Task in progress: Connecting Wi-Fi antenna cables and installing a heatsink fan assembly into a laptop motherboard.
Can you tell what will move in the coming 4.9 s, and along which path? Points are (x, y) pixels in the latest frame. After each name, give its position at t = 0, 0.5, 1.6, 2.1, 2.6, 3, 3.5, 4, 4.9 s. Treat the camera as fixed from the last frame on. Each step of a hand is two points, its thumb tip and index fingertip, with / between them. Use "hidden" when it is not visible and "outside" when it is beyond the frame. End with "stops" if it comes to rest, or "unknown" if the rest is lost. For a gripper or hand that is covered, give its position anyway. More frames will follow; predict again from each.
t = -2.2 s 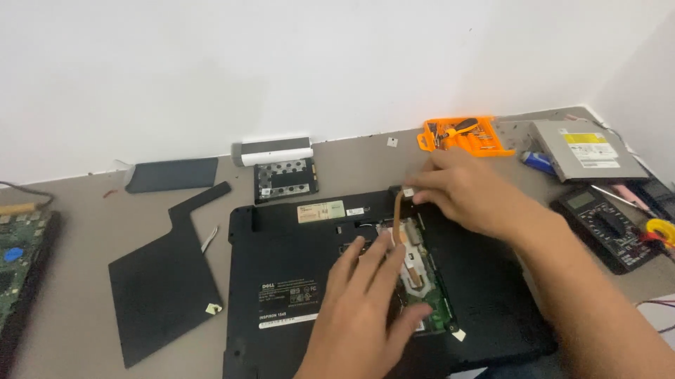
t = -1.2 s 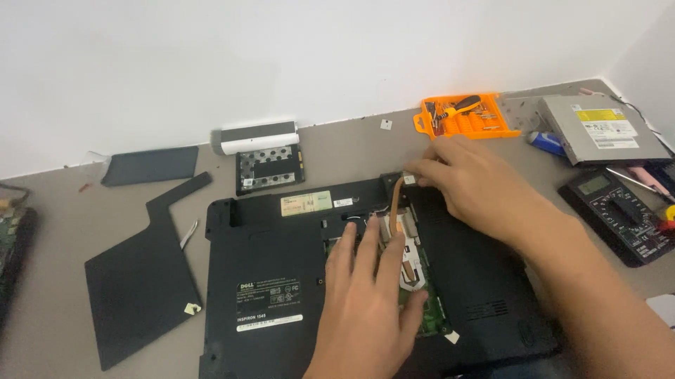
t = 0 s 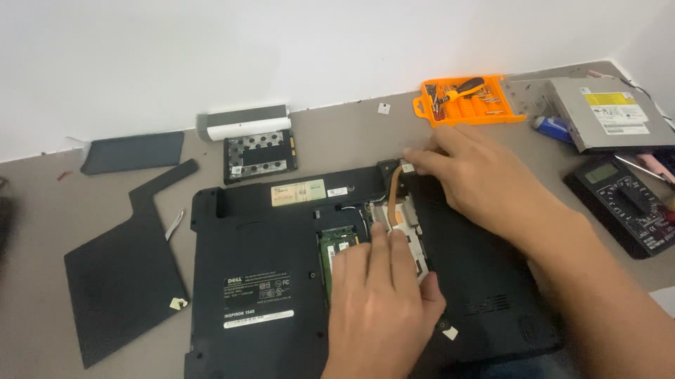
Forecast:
copper-pipe heatsink assembly: (402, 219) (397, 230) (399, 228) (391, 227) (403, 237) (403, 237) (403, 237) (394, 231) (397, 225)
slim gray screwdriver: hidden hidden hidden hidden (594, 246) (594, 246) (603, 190) (546, 148) (486, 184)
left hand: (422, 283)/(399, 235) (421, 289)/(406, 259) (418, 279)/(402, 255) (398, 272)/(388, 255) (162, 263)/(143, 268) (192, 238)/(177, 247) (168, 236)/(140, 217) (413, 313)/(406, 250) (394, 299)/(413, 269)
right hand: (442, 168)/(409, 152) (426, 170)/(419, 153) (427, 171)/(429, 169) (426, 178)/(426, 167) (596, 110)/(628, 65) outside (613, 193)/(603, 192) (544, 152)/(544, 126) (482, 162)/(499, 170)

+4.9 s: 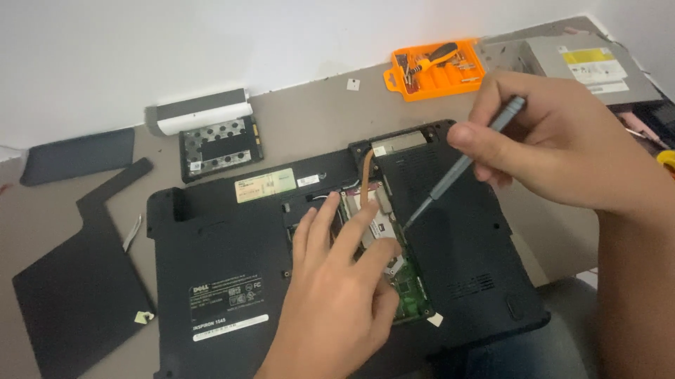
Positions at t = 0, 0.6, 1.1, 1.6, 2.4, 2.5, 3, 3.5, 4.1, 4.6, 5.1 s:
copper-pipe heatsink assembly: (374, 213) (374, 213) (374, 211) (375, 213) (366, 226) stops
slim gray screwdriver: (464, 163) (440, 203) (439, 202) (419, 252) (428, 259) (432, 260) (439, 255) (425, 261) (436, 246) (437, 259) (444, 252)
left hand: (376, 291)/(393, 258) (379, 284)/(392, 248) (379, 282)/(393, 245) (386, 283)/(394, 250) (231, 288)/(235, 236) (220, 285)/(225, 234) (217, 289)/(225, 236) (218, 288)/(227, 235) (215, 281)/(222, 232) (218, 286)/(228, 236) (219, 286)/(230, 237)
right hand: (458, 139)/(476, 146) (419, 210)/(445, 206) (421, 216)/(443, 210) (411, 281)/(458, 260) (458, 256)/(471, 259) (453, 244)/(484, 256) (472, 269)/(465, 248) (472, 261)/(424, 244) (458, 268)/(458, 218) (455, 261)/(486, 254) (451, 263)/(472, 254)

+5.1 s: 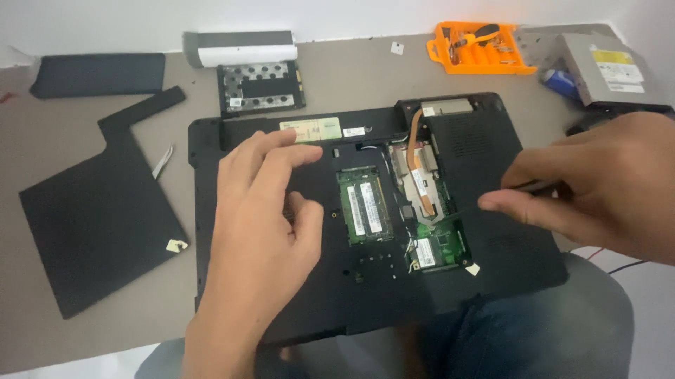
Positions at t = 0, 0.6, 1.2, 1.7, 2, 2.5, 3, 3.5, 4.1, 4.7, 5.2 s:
slim gray screwdriver: (504, 197) (515, 155) (516, 149) (510, 155) (500, 146) (490, 140) (480, 150) (472, 149) (477, 148) (478, 144) (498, 106)
left hand: (292, 209)/(315, 156) (303, 205)/(310, 165) (306, 206)/(313, 167) (307, 205)/(314, 166) (306, 205)/(313, 167) (306, 208)/(312, 168) (306, 206)/(312, 168) (307, 207)/(314, 170) (307, 210)/(315, 172) stops
right hand: (501, 211)/(521, 205) (526, 172)/(519, 155) (525, 165)/(519, 145) (533, 170)/(514, 158) (499, 152)/(515, 134) (494, 142)/(501, 114) (506, 154)/(506, 147) (479, 140)/(500, 130) (508, 149)/(497, 135) (483, 139)/(516, 128) (504, 118)/(519, 99)

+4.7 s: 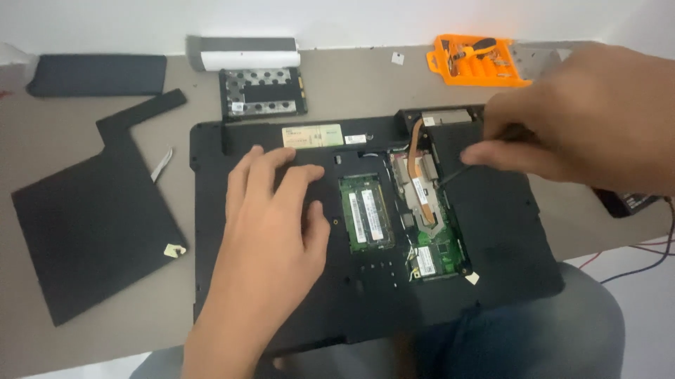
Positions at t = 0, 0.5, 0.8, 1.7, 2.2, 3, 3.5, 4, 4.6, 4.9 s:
slim gray screwdriver: (480, 156) (500, 120) (500, 119) (498, 122) (484, 116) (474, 120) (462, 118) (459, 119) (432, 113) (428, 117)
right hand: (486, 151)/(517, 141) (506, 131)/(520, 114) (503, 129)/(523, 107) (505, 134)/(516, 114) (475, 118)/(517, 95) (493, 118)/(493, 98) (474, 131)/(482, 109) (472, 129)/(481, 109) (448, 114)/(445, 95) (441, 117)/(447, 104)

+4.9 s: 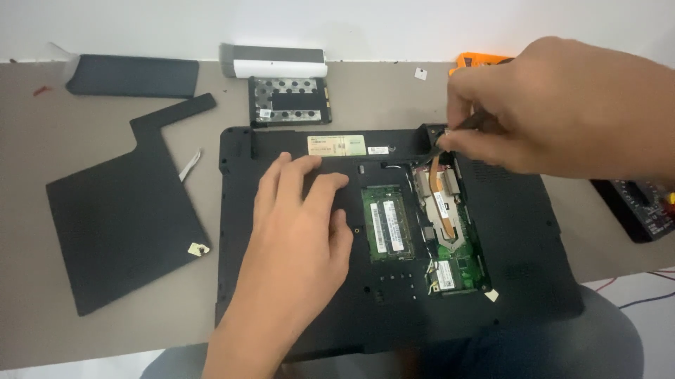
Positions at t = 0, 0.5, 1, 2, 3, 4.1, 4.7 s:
slim gray screwdriver: (455, 135) (471, 129) (505, 187) (503, 184) (471, 186) (548, 130) (672, 106)
left hand: (336, 223)/(343, 187) (335, 224)/(343, 186) (337, 229)/(345, 190) (338, 230)/(347, 190) (341, 230)/(350, 190) (343, 237)/(352, 193) (356, 229)/(364, 186)
right hand: (467, 136)/(474, 123) (482, 121)/(498, 112) (519, 194)/(519, 185) (514, 192)/(517, 187) (491, 184)/(502, 176) (550, 144)/(545, 129) outside

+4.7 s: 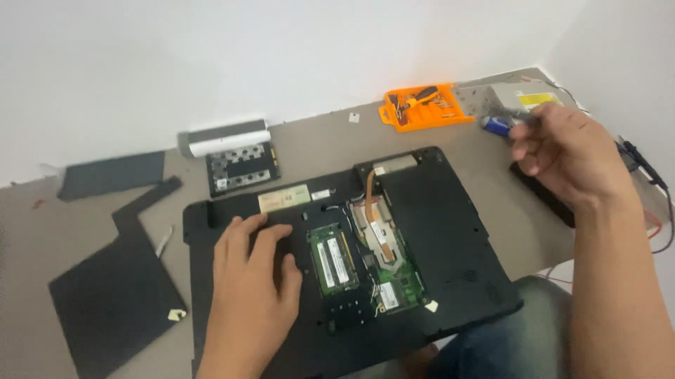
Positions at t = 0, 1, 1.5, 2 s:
slim gray screwdriver: (527, 118) outside hidden hidden
left hand: (287, 268)/(286, 233) (414, 108)/(405, 95) (4, 287)/outside (120, 300)/(17, 339)
right hand: (549, 109)/(537, 115) outside unknown

